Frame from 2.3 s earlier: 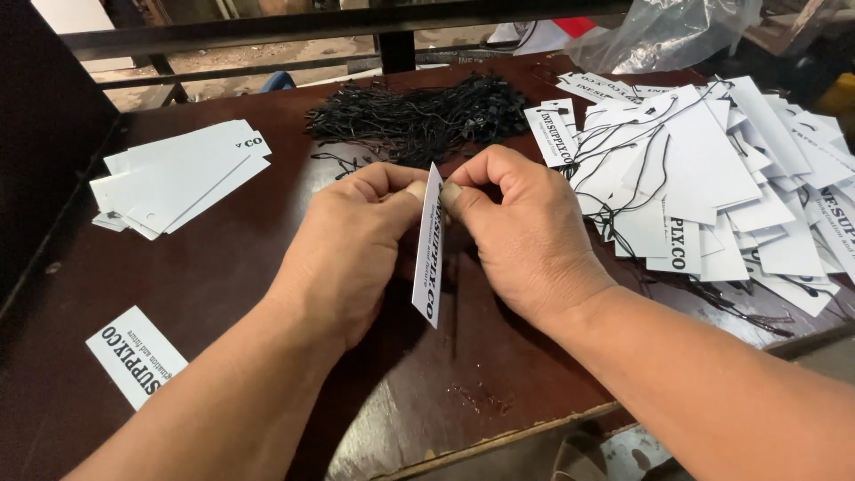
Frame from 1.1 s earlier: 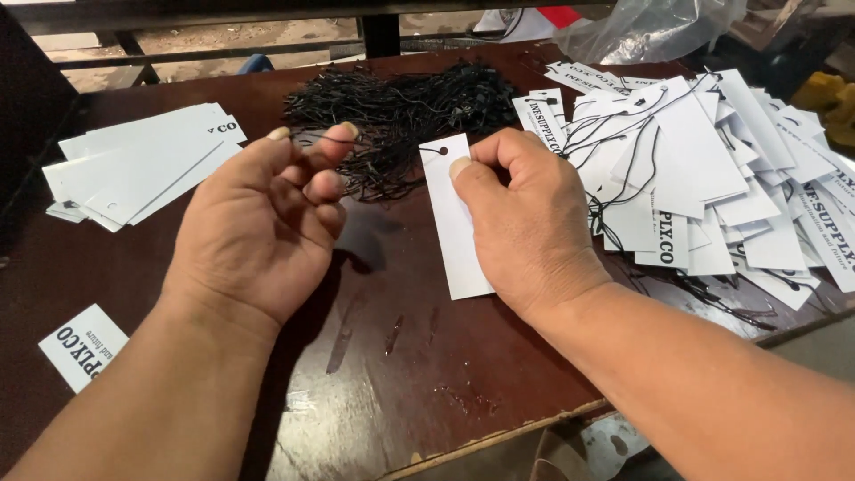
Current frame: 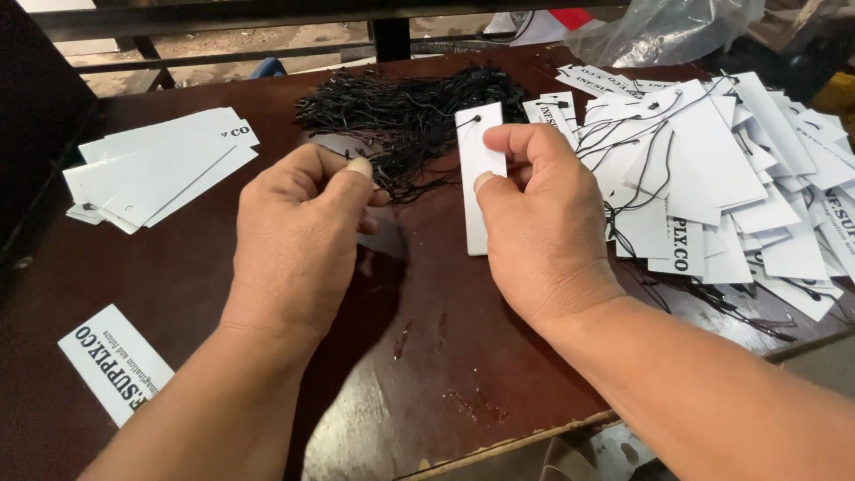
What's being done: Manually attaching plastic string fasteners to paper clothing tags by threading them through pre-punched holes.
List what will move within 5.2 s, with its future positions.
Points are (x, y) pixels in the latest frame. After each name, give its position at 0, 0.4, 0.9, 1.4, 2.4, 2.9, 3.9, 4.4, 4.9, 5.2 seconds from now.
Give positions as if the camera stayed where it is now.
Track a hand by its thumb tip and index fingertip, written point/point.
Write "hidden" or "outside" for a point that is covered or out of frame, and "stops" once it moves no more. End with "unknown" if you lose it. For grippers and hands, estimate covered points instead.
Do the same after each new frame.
white paper clothing tag: (482, 178) (507, 147) (593, 65) (696, 97) hidden hidden hidden hidden hidden hidden
black string fastener: (414, 140) (516, 142) (599, 58) (658, 90) hidden hidden hidden hidden hidden hidden
white paper tag with string: hidden hidden hidden hidden hidden hidden hidden (510, 175) (486, 170) (483, 171)
left hand: (363, 170)/(361, 208) (472, 249)/(452, 257) (427, 186)/(411, 180) (385, 162)/(390, 183) (400, 209)/(414, 186) (463, 231)/(443, 184) (468, 231)/(423, 196) (463, 235)/(450, 212) (461, 237)/(445, 221) (459, 236)/(444, 228)
right hand: (495, 177)/(490, 143) (491, 176)/(532, 109) (588, 85)/(614, 23) (748, 38)/(715, 47) (512, 160)/(492, 150) (483, 185)/(466, 190) (495, 196)/(465, 211) (477, 181)/(487, 195) (490, 165)/(501, 184) (493, 176)/(499, 206)

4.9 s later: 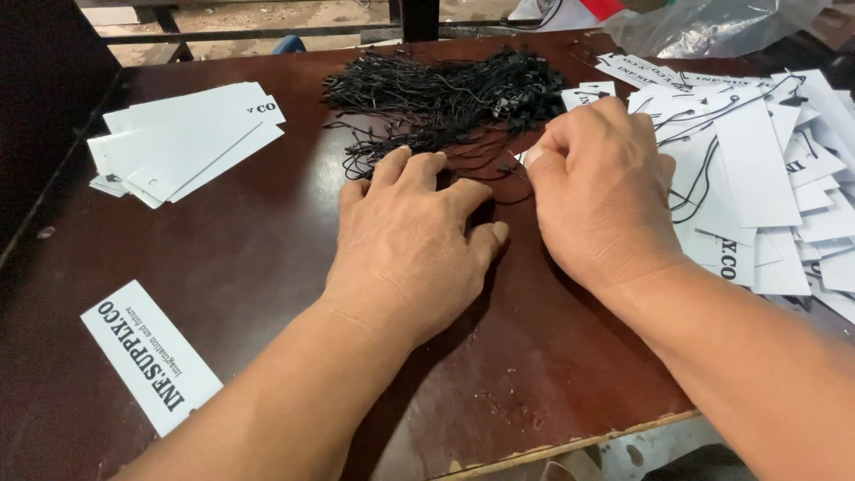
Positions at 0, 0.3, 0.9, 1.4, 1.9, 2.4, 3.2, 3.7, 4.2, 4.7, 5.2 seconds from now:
white paper tag with string: (526, 159) (521, 161) (572, 186) (572, 186) (572, 186) (572, 186) (572, 186) (572, 186) (572, 186) (658, 197) (656, 179)
pile of strung paper tags: (741, 174) (741, 174) (741, 174) (741, 174) (741, 174) (741, 174) (741, 174) (741, 174) (741, 174) (808, 147) (775, 162)
left hand: (497, 228)/(479, 210) (495, 227)/(477, 217) (498, 219)/(477, 156) (498, 232)/(479, 164) (510, 214)/(477, 150) (440, 149)/(446, 177) (493, 189)/(483, 199) (499, 201)/(514, 196) (434, 172)/(459, 172) (437, 176)/(463, 176) (431, 174)/(462, 164)
right hand: (531, 154)/(540, 175) (532, 166)/(535, 198) (537, 145)/(540, 135) (556, 162)/(528, 155) (571, 153)/(565, 131) (638, 122)/(657, 99) (574, 224)/(555, 214) (554, 216)/(568, 210) (691, 91)/(692, 109) (616, 152)/(604, 136) (660, 116)/(638, 98)

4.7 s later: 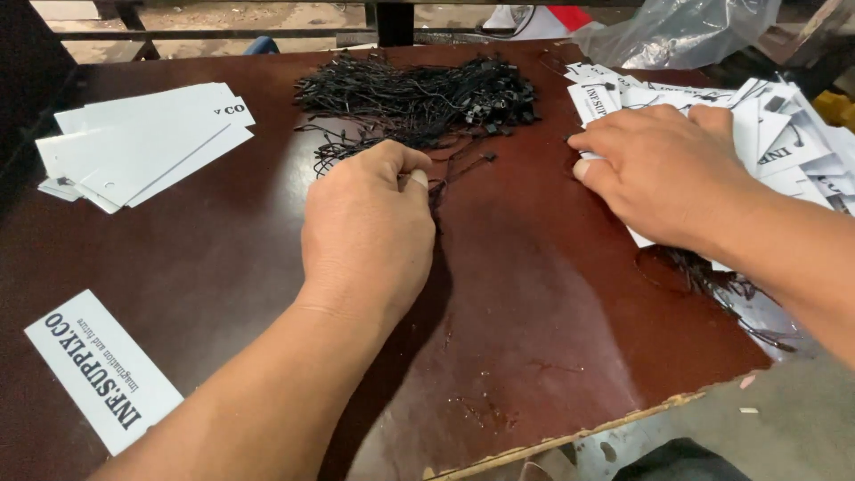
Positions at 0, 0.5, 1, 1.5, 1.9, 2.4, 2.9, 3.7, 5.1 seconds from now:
white paper clothing tag: hidden hidden hidden hidden hidden hidden hidden (138, 127) (87, 47)
black string fastener: hidden hidden (463, 224) (465, 186) (450, 184) (467, 194) (470, 194) (489, 208) (492, 214)
white paper clothing tag: (104, 373) (104, 373) (104, 373) (104, 373) (104, 373) (104, 373) (104, 373) (121, 381) (113, 366)
white paper tag with string: (621, 200) (620, 182) stops
pile of strung paper tags: (755, 154) (731, 169) stops
left hand: (407, 179)/(434, 180) (401, 178)/(433, 168) (459, 169)/(461, 155) (447, 177)/(451, 190) (440, 155)/(433, 185) (461, 158)/(449, 201) (470, 160)/(417, 225) (157, 146)/(79, 136) (47, 81)/(41, 114)
right hand: (583, 157)/(571, 142) (623, 123)/(602, 106) (470, 217)/(458, 222) (485, 188)/(481, 213) (494, 194)/(479, 172) (471, 186)/(460, 173) (461, 202)/(467, 211) (506, 175)/(500, 197) (503, 180)/(502, 200)

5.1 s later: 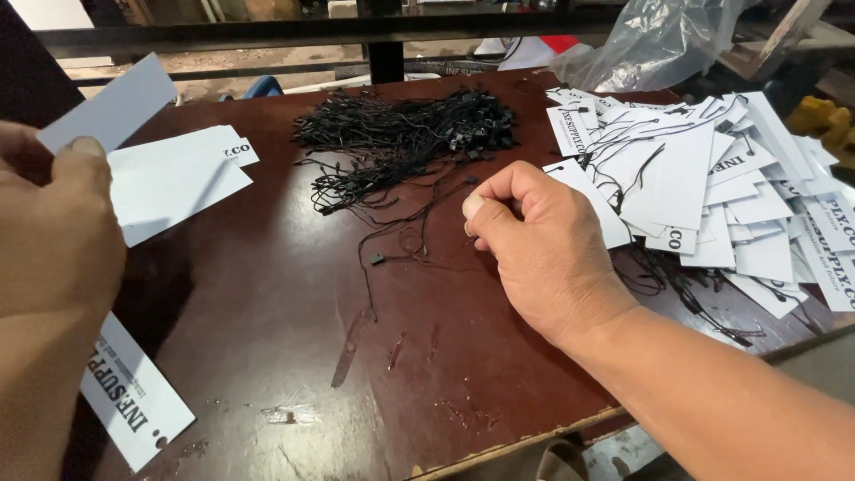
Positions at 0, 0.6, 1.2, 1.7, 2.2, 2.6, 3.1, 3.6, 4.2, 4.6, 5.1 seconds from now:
white paper clothing tag: (110, 110) (122, 146) (155, 163) (194, 146) (286, 212) (455, 237) (471, 247) (476, 250) (479, 254) stops
black string fastener: (468, 238) (449, 230) hidden hidden (345, 269) (479, 194) (475, 194) hidden hidden hidden hidden
white paper clothing tag: (130, 391) (155, 402) (117, 396) (132, 369) stops
left hand: (76, 142)/(70, 169) (61, 151)/(63, 163) (101, 168)/(93, 169) (155, 131)/(143, 126) (285, 165)/(288, 153) (456, 172)/(441, 184) (461, 190)/(479, 186) (490, 188)/(489, 197) (496, 196)/(490, 203) (496, 196)/(494, 205) (494, 198)/(500, 206)
right hand: (476, 207)/(475, 225) (456, 214)/(460, 233) (248, 430)/(252, 430) (262, 393)/(278, 390) (360, 258)/(366, 276) (501, 188)/(499, 204) (482, 198)/(490, 216) (484, 193)/(495, 218) (493, 199)/(494, 219) (491, 198)/(494, 216) (495, 201)/(501, 217)

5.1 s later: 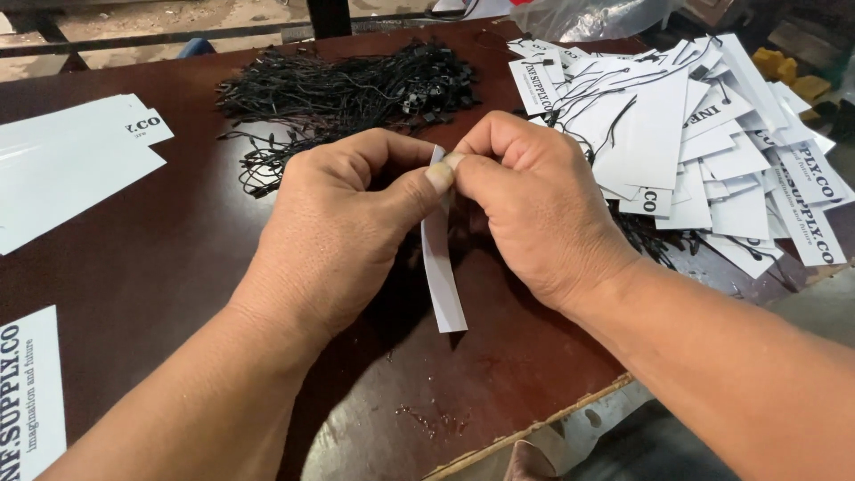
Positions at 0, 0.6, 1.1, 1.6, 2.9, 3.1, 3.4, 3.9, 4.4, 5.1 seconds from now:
white paper clothing tag: (438, 243) (442, 250) (434, 244) (428, 238) (460, 244) (466, 248) (471, 244) (485, 197) (467, 151) (529, 107)
black string fastener: hidden (458, 186) (454, 173) (450, 161) hidden hidden (446, 163) (430, 134) (406, 105) (507, 75)
left hand: (452, 168)/(460, 177) (437, 157)/(458, 180) (448, 173)/(468, 172) (434, 173)/(452, 175) (433, 172)/(442, 168) (428, 166)/(431, 180) (421, 165)/(416, 188) (377, 116)/(379, 144) (309, 91)/(298, 105) (389, 162)/(374, 201)
right hand: (455, 172)/(462, 191) (455, 165)/(470, 194) (455, 158)/(468, 182) (460, 156)/(458, 179) (444, 164)/(444, 190) (435, 166)/(434, 193) (452, 146)/(466, 197) (500, 139)/(503, 121) (482, 166)/(496, 104) (504, 146)/(537, 78)

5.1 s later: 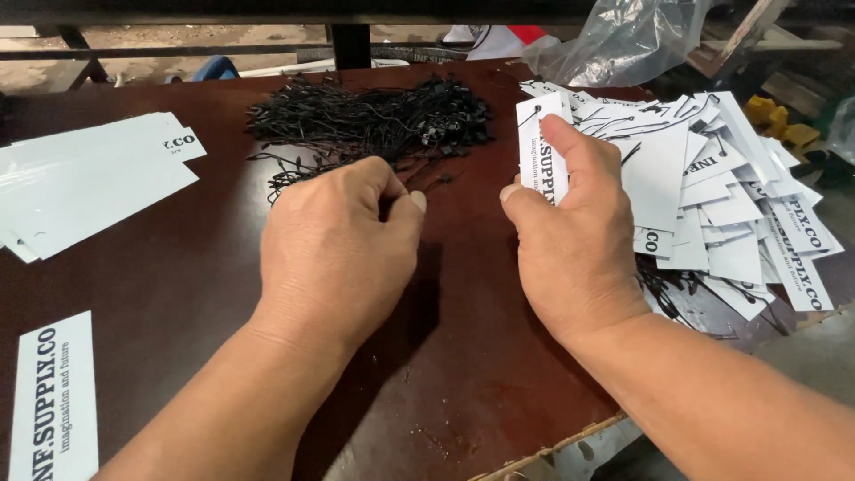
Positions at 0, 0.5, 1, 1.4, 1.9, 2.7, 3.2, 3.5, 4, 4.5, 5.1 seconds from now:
white paper clothing tag: (544, 154) (561, 161) (639, 95) (598, 162) (591, 170) stops
black string fastener: (524, 123) (545, 153) (617, 88) (576, 172) hidden hidden hidden hidden hidden hidden hidden
black string fastener: hidden hidden hidden hidden (374, 233) (409, 218) (455, 218) (465, 182) (475, 188) (469, 234) (457, 224)
left hand: (413, 196)/(397, 231) (517, 254)/(512, 268) (408, 177)/(418, 202) (354, 166)/(370, 192) (240, 170)/(257, 151) (326, 172)/(336, 171) (413, 229)/(428, 234) (368, 186)/(377, 192) (339, 158)/(354, 164) (460, 215)/(458, 188) (438, 218)/(454, 210)
right hand: (520, 188)/(550, 127) (526, 189)/(583, 125) (609, 135)/(658, 53) (637, 134)/(630, 85) (518, 227)/(493, 201) (465, 211)/(477, 221) (462, 214)/(486, 224) (550, 174)/(541, 171) (554, 174)/(538, 173) (461, 240)/(482, 251) (478, 223)/(487, 244)

